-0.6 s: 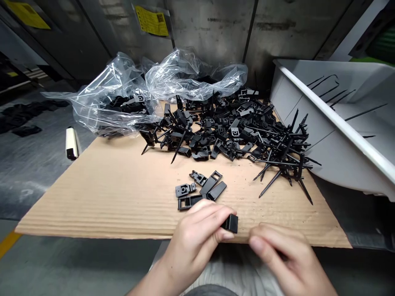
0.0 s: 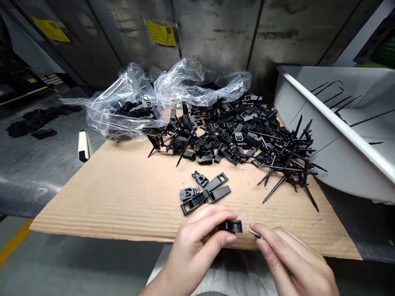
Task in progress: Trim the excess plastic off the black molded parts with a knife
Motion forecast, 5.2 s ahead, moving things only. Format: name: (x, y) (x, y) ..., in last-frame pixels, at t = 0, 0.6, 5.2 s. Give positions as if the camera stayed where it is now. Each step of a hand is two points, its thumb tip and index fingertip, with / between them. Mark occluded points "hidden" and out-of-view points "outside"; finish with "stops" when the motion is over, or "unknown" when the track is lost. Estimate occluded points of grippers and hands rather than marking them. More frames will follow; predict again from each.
white-handled craft knife: (255, 234) (248, 232) (269, 240)
black molded buckle base: (189, 193) (189, 193) (245, 238)
left hand: (237, 235)/(240, 214) (236, 234)/(246, 230) (247, 246)/(257, 231)
right hand: (263, 248)/(252, 231) (257, 246)/(246, 230) (274, 252)/(267, 240)

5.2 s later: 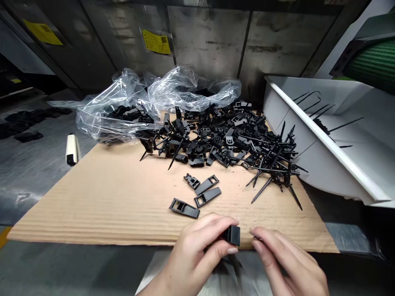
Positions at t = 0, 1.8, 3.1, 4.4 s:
white-handled craft knife: (256, 238) (244, 244) (253, 238) (250, 242)
black molded buckle base: (231, 235) (232, 236) (232, 242) (222, 229)
left hand: (234, 245)/(244, 230) (239, 246)/(244, 240) (236, 248)/(245, 244) (228, 237)/(233, 218)
right hand: (261, 250)/(253, 238) (248, 254)/(236, 248) (256, 247)/(245, 241) (256, 254)/(246, 239)

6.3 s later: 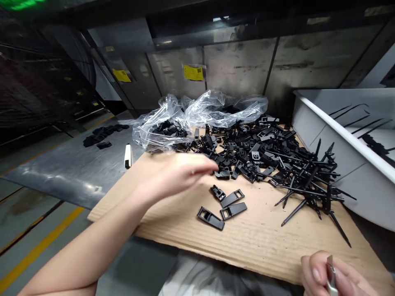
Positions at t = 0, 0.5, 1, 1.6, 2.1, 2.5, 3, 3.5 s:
white-handled craft knife: hidden hidden hidden (276, 253) (267, 259) (268, 262) (294, 272) (284, 265)
black molded buckle base: (217, 193) (230, 218) (255, 254) (255, 257) (256, 258) (258, 259) (251, 256) (251, 252)
left hand: (205, 162)/(215, 162) (235, 225)/(242, 206) (256, 256)/(264, 245) (254, 259)/(266, 244) (255, 264)/(264, 247) (259, 264)/(265, 247) (258, 270)/(263, 244) (259, 260)/(265, 248)

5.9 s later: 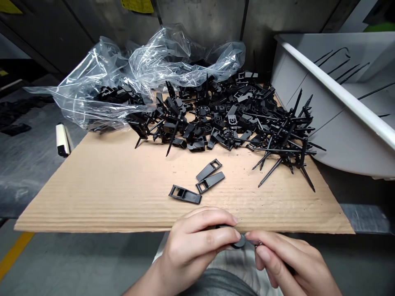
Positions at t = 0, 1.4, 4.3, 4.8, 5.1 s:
white-handled craft knife: (255, 244) hidden hidden (278, 236) (261, 215)
flat black slotted lever: (185, 195) (185, 195) (201, 216) (232, 214) (227, 210)
left hand: (231, 243)/(243, 240) (242, 260)/(248, 247) (206, 223)/(206, 211) (228, 216)/(239, 212) (228, 213)/(236, 205)
right hand: (260, 250)/(245, 240) (246, 250)/(241, 245) unknown

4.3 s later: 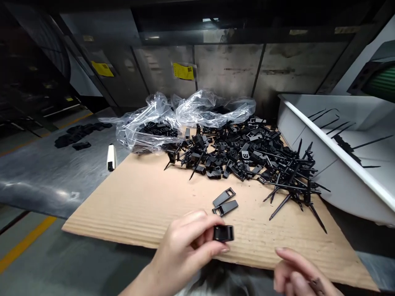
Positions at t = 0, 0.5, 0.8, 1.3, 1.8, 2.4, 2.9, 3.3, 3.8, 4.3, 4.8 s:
white-handled craft knife: hidden (292, 269) (275, 247) (259, 242) (258, 242) (261, 229) (272, 237) (266, 250) (262, 252) (260, 248) (262, 235)
flat black slotted lever: (223, 234) (245, 239) (241, 238) (243, 239) (245, 239) (245, 239) (242, 235) (243, 240) stops
left hand: (225, 243)/(226, 231) (244, 242)/(254, 238) (243, 240)/(250, 233) (241, 241)/(249, 233) (240, 236)/(250, 232) (241, 238)/(250, 235) (242, 239)/(250, 232) (239, 239)/(249, 243) (240, 241)/(248, 245) (242, 239)/(249, 239) (240, 240)/(249, 245)

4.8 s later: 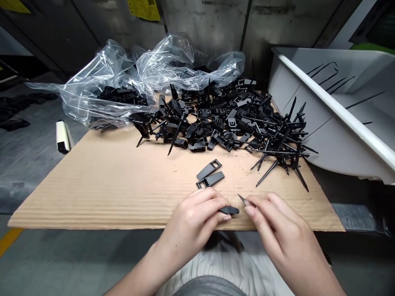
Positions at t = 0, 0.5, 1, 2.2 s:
white-handled craft knife: (246, 203) (264, 211) (247, 214) (260, 222)
left hand: (225, 211)/(233, 214) (218, 204)/(234, 196) (215, 200)/(222, 205) (215, 201)/(224, 206)
right hand: (249, 210)/(243, 204) (257, 208)/(249, 198) (264, 227)/(245, 207) (259, 225)/(246, 211)

